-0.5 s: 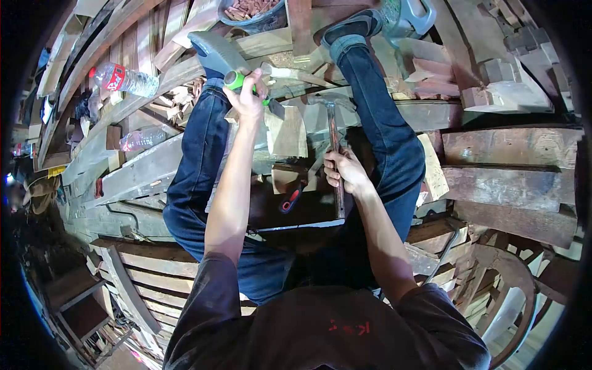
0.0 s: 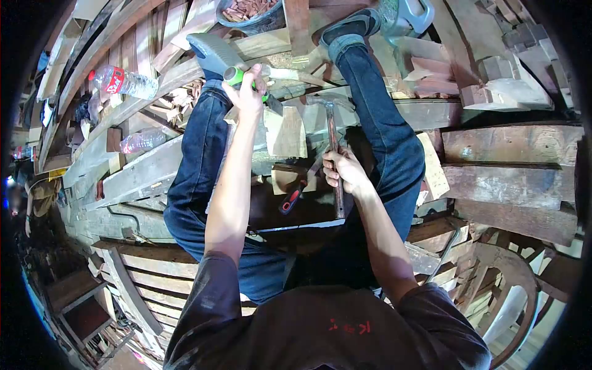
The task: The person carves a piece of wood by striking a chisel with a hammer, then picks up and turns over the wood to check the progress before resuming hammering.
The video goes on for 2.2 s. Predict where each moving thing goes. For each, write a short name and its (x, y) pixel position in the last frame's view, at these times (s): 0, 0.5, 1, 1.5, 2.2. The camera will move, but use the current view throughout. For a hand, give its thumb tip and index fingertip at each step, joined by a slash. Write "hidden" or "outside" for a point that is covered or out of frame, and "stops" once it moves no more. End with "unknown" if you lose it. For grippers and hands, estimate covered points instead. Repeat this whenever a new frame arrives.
metal claw hammer: (334, 143) (334, 144) (334, 144) (334, 145) (357, 129)
left hand: (256, 67)/(251, 75) (256, 65)/(252, 72) (257, 66)/(252, 69) (263, 61)/(262, 69) (266, 69)/(260, 69)
right hand: (325, 155)/(329, 158) (325, 155)/(328, 156) (325, 155)/(329, 158) (324, 154)/(331, 156) (354, 146)/(354, 157)

